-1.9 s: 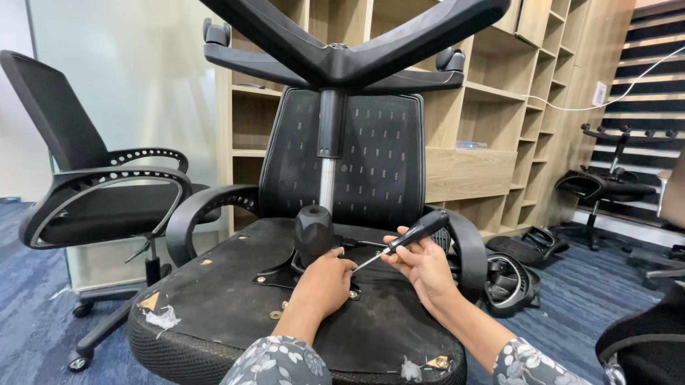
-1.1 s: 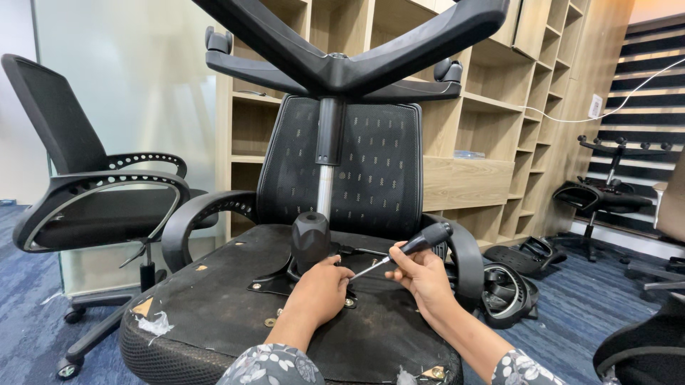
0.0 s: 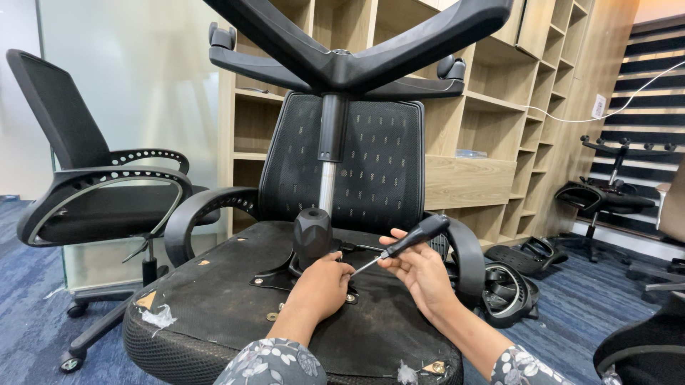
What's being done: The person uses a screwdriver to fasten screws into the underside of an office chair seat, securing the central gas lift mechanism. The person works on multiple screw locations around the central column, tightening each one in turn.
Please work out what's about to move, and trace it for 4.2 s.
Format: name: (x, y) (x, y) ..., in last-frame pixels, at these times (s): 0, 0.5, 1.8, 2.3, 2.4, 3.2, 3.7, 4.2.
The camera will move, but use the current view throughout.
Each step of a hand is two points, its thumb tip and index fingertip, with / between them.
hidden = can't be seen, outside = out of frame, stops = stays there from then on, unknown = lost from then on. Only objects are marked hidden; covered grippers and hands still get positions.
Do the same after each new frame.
right hand: (401, 249)/(393, 232) (402, 248)/(393, 231) (401, 252)/(404, 231) (397, 248)/(402, 247) (399, 249)/(403, 237) (394, 249)/(392, 242) (394, 244)/(397, 250) (399, 247)/(391, 236)

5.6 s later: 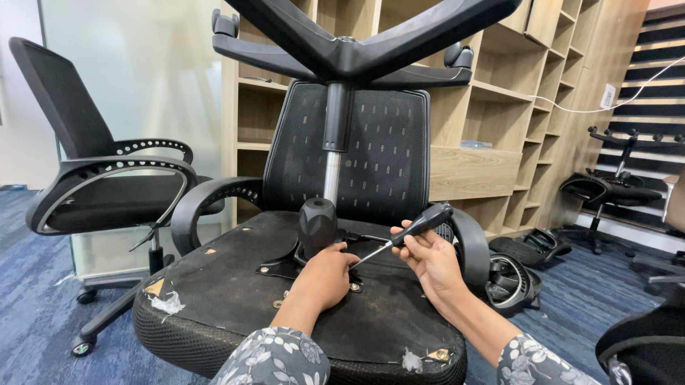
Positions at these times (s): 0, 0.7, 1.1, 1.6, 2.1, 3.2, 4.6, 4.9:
black-handled screwdriver: (408, 233) (409, 237) (408, 241) (416, 243) (423, 241) (429, 237) (430, 236) (437, 218)
black office chair with upturned wheel base: (329, 212) (329, 212) (329, 212) (330, 221) (334, 222) (335, 217) (339, 223) (339, 221)
small metal screw: hidden hidden (336, 291) (336, 291) (336, 291) (336, 291) (216, 269) (226, 276)
left hand: (345, 265)/(356, 260) (346, 266)/(356, 261) (311, 235)/(314, 230) (302, 255)/(291, 252) (311, 252)/(306, 250) (333, 275)/(322, 271) (206, 272)/(210, 276) (222, 277)/(225, 285)
right hand: (407, 237)/(403, 223) (409, 238)/(405, 231) (409, 243)/(409, 235) (420, 235)/(420, 235) (431, 230)/(431, 236) (436, 214)/(433, 226) (435, 210)/(429, 226) (444, 193)/(437, 207)

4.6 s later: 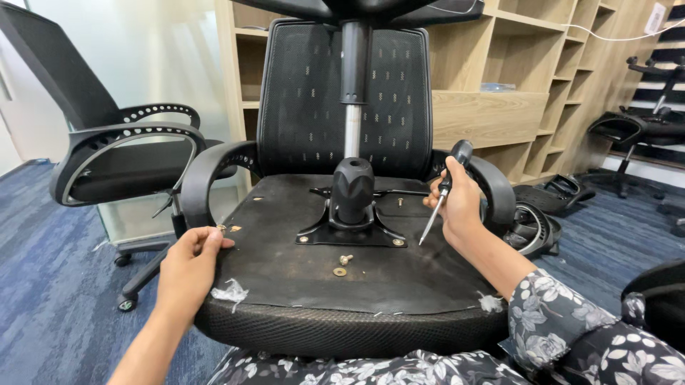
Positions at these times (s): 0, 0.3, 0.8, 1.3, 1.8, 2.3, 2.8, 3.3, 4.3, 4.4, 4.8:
black-handled screwdriver: (445, 187) (453, 167) (419, 171) (377, 183) (412, 199) (386, 204) stops
small metal screw: (221, 228) (229, 234) (252, 254) (302, 267) (315, 215) (313, 249) (315, 258) (317, 268) (325, 261) (328, 258) (340, 247)
left hand: (217, 233)/(221, 236) (233, 237)/(237, 244) (267, 257)/(271, 257) (325, 266)/(336, 271) (335, 209)/(334, 215) (328, 242)/(328, 237) (331, 260)/(330, 252) (319, 256)/(325, 247) (328, 258)/(333, 250) stops
right hand: (451, 159)/(445, 176) (461, 140)/(453, 156) (421, 140)/(417, 159) (375, 150)/(373, 168) (417, 165)/(406, 185) (394, 169)/(381, 186) stops

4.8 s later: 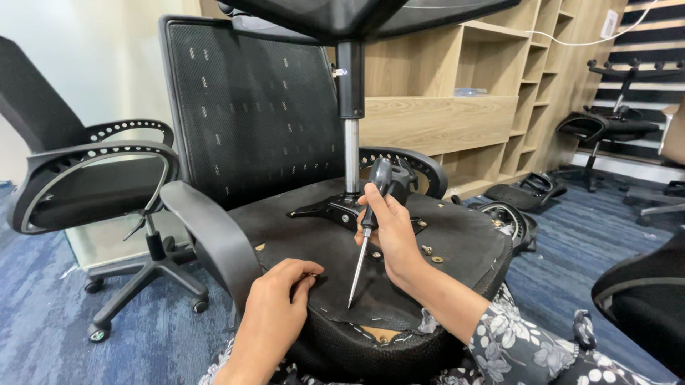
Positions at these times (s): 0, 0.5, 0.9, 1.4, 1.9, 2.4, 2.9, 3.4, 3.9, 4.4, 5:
black-handled screwdriver: (368, 222) (370, 224) (376, 226) (380, 226) (374, 213) (352, 203) (365, 199) (365, 198) (345, 205) (337, 206) (334, 210)
small metal screw: (314, 276) (314, 277) (315, 277) (317, 276) (318, 275) (309, 275) (310, 276) (307, 278) (296, 274) stops
left hand: (309, 277)/(315, 267) (310, 278)/(317, 268) (312, 275)/(317, 267) (315, 275)/(322, 264) (313, 272)/(317, 255) (305, 277)/(292, 244) (306, 279)/(295, 247) (307, 282)/(290, 246) (297, 276)/(279, 244) stops
right hand: (370, 187)/(362, 206) (372, 191)/(363, 208) (380, 192)/(371, 211) (381, 191)/(374, 210) (389, 181)/(368, 199) (366, 187)/(344, 195) (369, 185)/(353, 204) (367, 188)/(351, 199) (341, 199)/(332, 200) (324, 206)/(322, 204) (322, 207)/(320, 208)

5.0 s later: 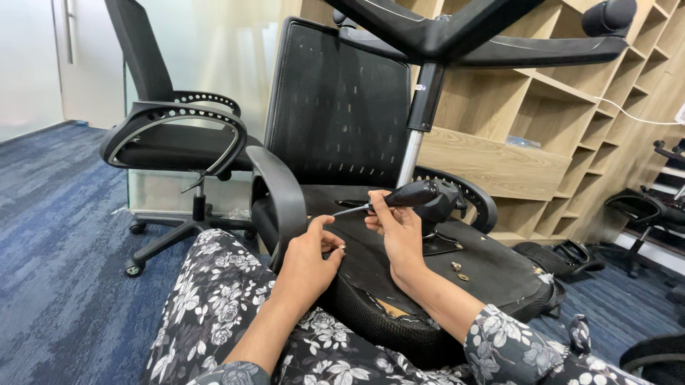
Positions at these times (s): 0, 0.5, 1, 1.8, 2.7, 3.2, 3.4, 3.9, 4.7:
black-handled screwdriver: (385, 202) (385, 201) (383, 205) (384, 204) (366, 227) (369, 226) (370, 228) (381, 234) (380, 232)
small metal screw: (341, 248) (343, 248) (342, 248) (342, 246) (341, 253) (344, 255) (346, 255) (354, 262) (357, 259)
left hand: (341, 250)/(333, 219) (342, 249)/(334, 219) (340, 250)/(335, 221) (339, 249)/(336, 221) (327, 243)/(340, 219) (320, 234)/(302, 228) (316, 241)/(301, 235) (325, 253)/(308, 252) (353, 258)/(361, 219)
right hand: (377, 196)/(372, 198) (376, 196)/(369, 198) (376, 198)/(365, 203) (375, 197)/(366, 201) (341, 247)/(348, 226) (347, 246)/(351, 227) (347, 247)/(352, 230) (358, 255)/(362, 235) (361, 259)/(362, 231)

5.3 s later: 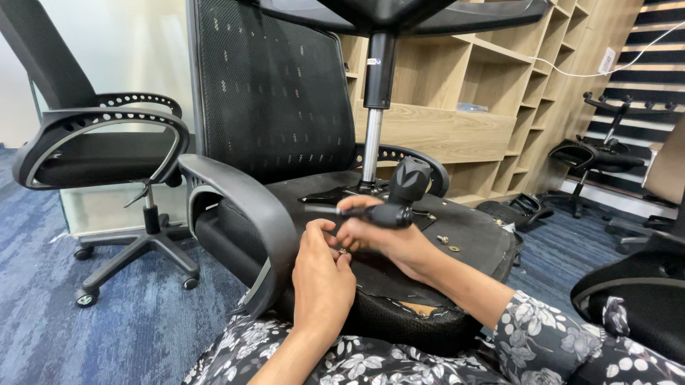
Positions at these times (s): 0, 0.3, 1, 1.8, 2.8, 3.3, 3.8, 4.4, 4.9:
black-handled screwdriver: (364, 213) (386, 190) (393, 173) (378, 168) (366, 159) (358, 169) (356, 170) (352, 168) (358, 171)
left hand: (343, 257)/(329, 229) (340, 257)/(330, 228) (340, 255)/(327, 227) (338, 256)/(329, 231) (344, 219)/(349, 195) (348, 212)/(344, 212) (349, 193)/(346, 193) (347, 198)/(343, 188) (349, 214)/(345, 201)
right hand: (351, 228)/(341, 211) (391, 179)/(369, 189) (408, 156)/(384, 172) (381, 151)/(371, 154) (361, 163)/(358, 151) (366, 174)/(343, 162) (352, 173)/(357, 174) (360, 165)/(343, 169) (366, 178)/(354, 176)

